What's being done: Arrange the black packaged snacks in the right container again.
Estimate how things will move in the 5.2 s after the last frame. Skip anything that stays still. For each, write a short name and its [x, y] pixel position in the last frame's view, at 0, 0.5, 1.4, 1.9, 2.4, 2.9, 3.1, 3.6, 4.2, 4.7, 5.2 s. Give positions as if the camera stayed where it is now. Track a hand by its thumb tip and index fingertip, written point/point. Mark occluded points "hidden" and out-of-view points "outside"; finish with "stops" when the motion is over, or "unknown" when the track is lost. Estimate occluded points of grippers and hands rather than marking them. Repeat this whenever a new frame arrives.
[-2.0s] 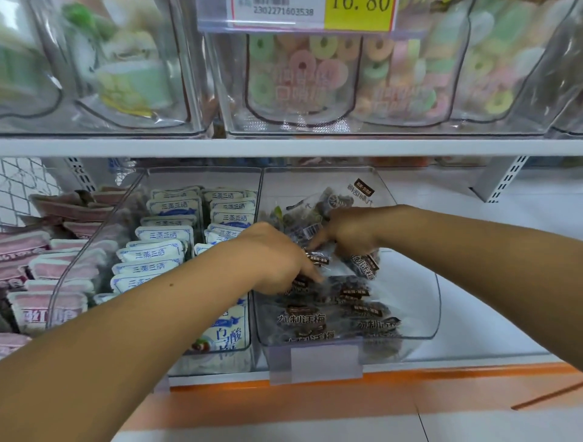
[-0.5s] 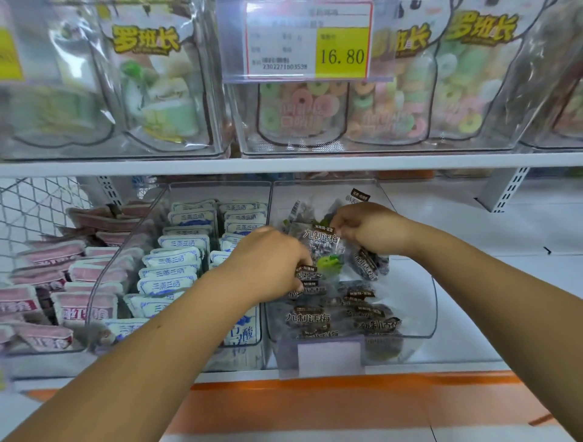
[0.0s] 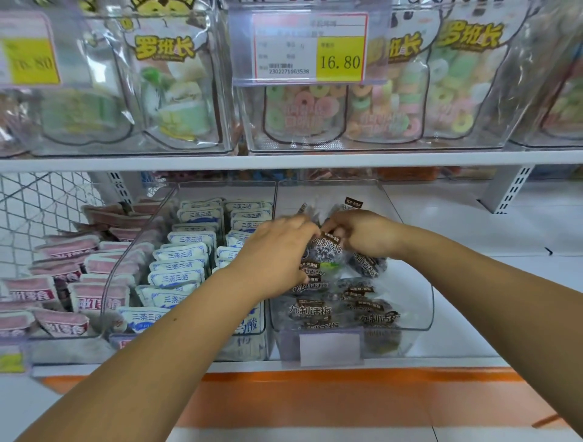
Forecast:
black plum snack packet: [325, 250] [326, 248] [356, 258] [349, 270] [349, 277] [357, 262] [354, 266] [353, 276] [350, 280] hidden hidden
left hand: [312, 276]/[321, 229] [312, 274]/[292, 257] [334, 268]/[334, 219] [297, 261]/[301, 263] [330, 305]/[331, 283] [310, 274]/[315, 277] [333, 297]/[323, 286] [315, 306]/[319, 291] [330, 315]/[329, 294] [362, 284]/[350, 253] [354, 260]/[355, 261]
right hand: [346, 236]/[321, 233] [327, 230]/[337, 232] [363, 256]/[375, 251] [364, 251]/[359, 258] [364, 311]/[327, 250] [367, 257]/[355, 248] [363, 289]/[347, 254] [360, 299]/[342, 265] [360, 280]/[359, 282] [373, 284]/[359, 292] [364, 231]/[364, 221]

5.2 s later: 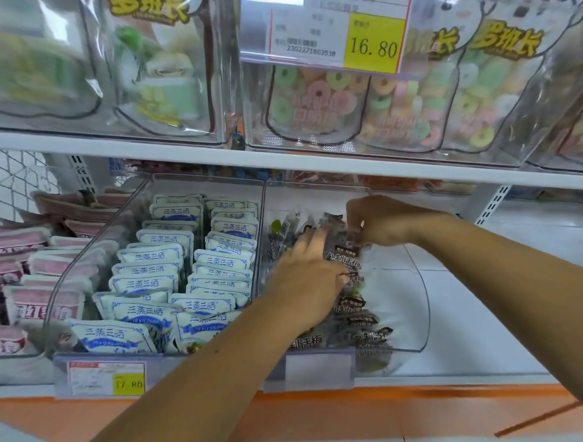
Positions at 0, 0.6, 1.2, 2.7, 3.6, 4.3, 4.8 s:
black plum snack packet: [353, 234] [355, 227] [349, 241] [342, 268] [351, 275] stops
black plum snack packet: [330, 226] [330, 226] [330, 226] [330, 226] [329, 240] stops
left hand: [346, 272]/[346, 273] [357, 248]/[315, 190] [342, 271]/[334, 218] [342, 289]/[333, 241] [340, 280]/[342, 253] stops
right hand: [355, 241]/[355, 230] [379, 224]/[376, 203] [365, 253]/[353, 241] [354, 288]/[349, 288] [336, 234]/[341, 210] [337, 230]/[332, 212] [334, 237]/[350, 222]

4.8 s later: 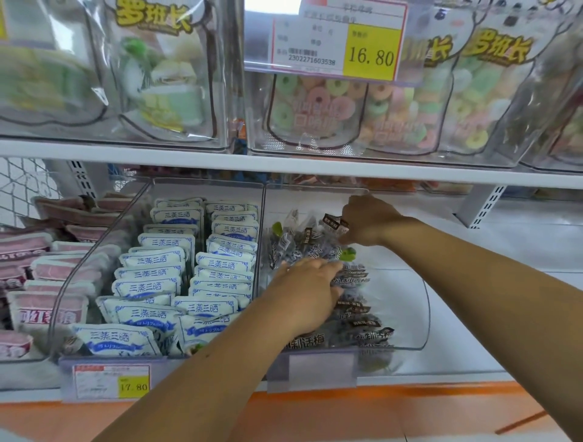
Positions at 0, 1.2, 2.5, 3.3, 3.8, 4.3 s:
black plum snack packet: [329, 241] [362, 245] [366, 240] [337, 242] [337, 253] [337, 253]
left hand: [342, 282]/[343, 252] [346, 256]/[335, 232] [348, 260]/[332, 219] [349, 285]/[344, 259] [342, 286]/[340, 254] [266, 244]/[271, 222]
right hand: [334, 238]/[349, 223] [388, 251]/[382, 210] [373, 248]/[374, 199] [363, 230]/[355, 239] [320, 234]/[322, 227] [301, 237]/[304, 239]

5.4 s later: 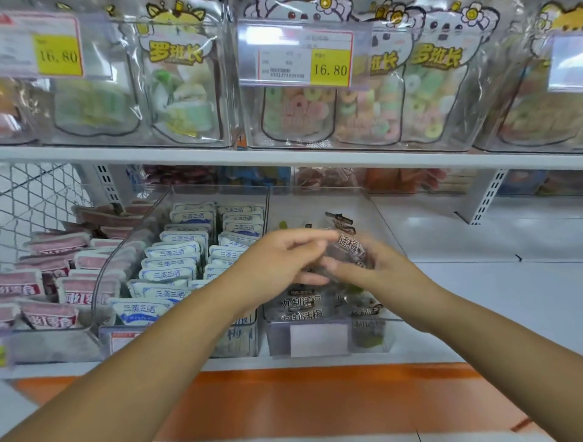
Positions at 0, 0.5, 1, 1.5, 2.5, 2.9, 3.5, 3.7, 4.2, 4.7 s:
black plum snack packet: [339, 252] [295, 274] [293, 277] [298, 276] [300, 281] [309, 275] [301, 270] [301, 276] [301, 276] hidden
left hand: [326, 240]/[342, 232] [276, 288]/[277, 243] [275, 289]/[282, 243] [274, 285]/[283, 244] [287, 279]/[292, 245] [312, 276]/[316, 245] [302, 266]/[304, 245] [301, 266]/[307, 252] [301, 267]/[306, 247] [305, 271]/[314, 247]
right hand: [322, 261]/[320, 238] [309, 274]/[292, 254] [308, 273]/[290, 264] [319, 293]/[283, 260] [310, 277]/[299, 259] [316, 232]/[309, 228] [315, 259]/[305, 264] [309, 254]/[305, 248] [314, 253]/[309, 256] [323, 237]/[300, 222]

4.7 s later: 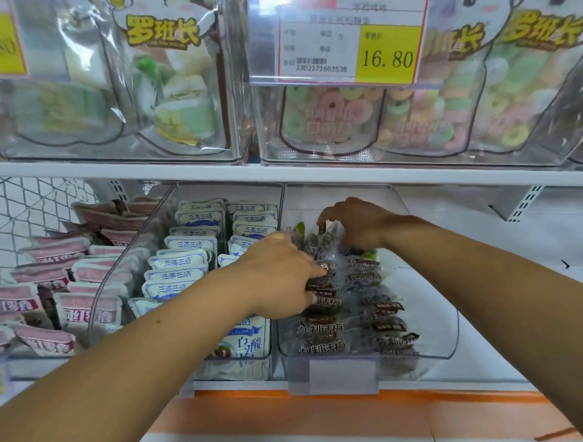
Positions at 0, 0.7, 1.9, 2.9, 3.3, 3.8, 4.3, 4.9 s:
black plum snack packet: [325, 239] [337, 236] [340, 226] [311, 283] hidden hidden hidden hidden
black plum snack packet: hidden hidden hidden [325, 234] [331, 230] [327, 236] [322, 247] [322, 247]
black plum snack packet: [299, 232] [299, 232] [299, 232] [299, 232] [299, 232] [299, 232] [299, 232] [316, 221]
left hand: [326, 290]/[336, 259] [337, 275]/[329, 247] [321, 249]/[313, 232] [289, 280]/[293, 237] [344, 271]/[339, 235] [334, 278]/[335, 254] [332, 275]/[328, 236] [336, 274]/[331, 231]
right hand: [344, 241]/[319, 224] [353, 218]/[357, 217] [342, 252]/[340, 233] [289, 278]/[286, 273] [333, 240]/[317, 227] [327, 217]/[321, 219] [311, 221]/[291, 206] [322, 203]/[329, 211]

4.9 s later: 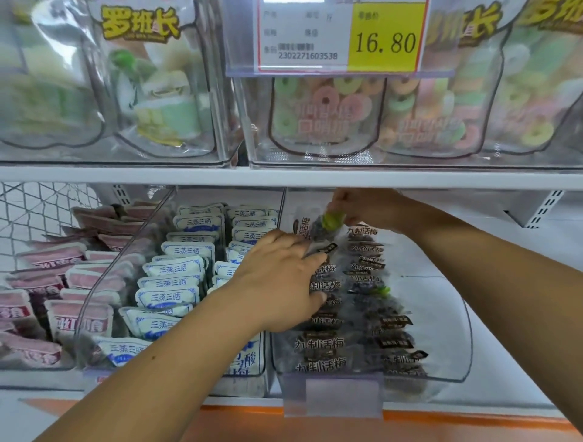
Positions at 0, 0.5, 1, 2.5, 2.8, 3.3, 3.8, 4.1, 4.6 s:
black plum snack packet: [318, 227] [317, 236] [314, 241] [320, 228] stops
left hand: [337, 284]/[333, 238] [335, 277]/[335, 239] [301, 277]/[302, 224] [314, 273]/[324, 246] [296, 244]/[305, 239] [343, 327]/[347, 283] [342, 291]/[340, 260] [337, 331]/[333, 275] [326, 315]/[326, 287]
right hand: [325, 208]/[332, 216] [315, 239]/[309, 227] [327, 247]/[304, 219] [349, 264]/[357, 260] [377, 252]/[352, 236] [397, 347]/[362, 293] [387, 290]/[378, 250] [376, 268]/[368, 268] [379, 274]/[371, 251]

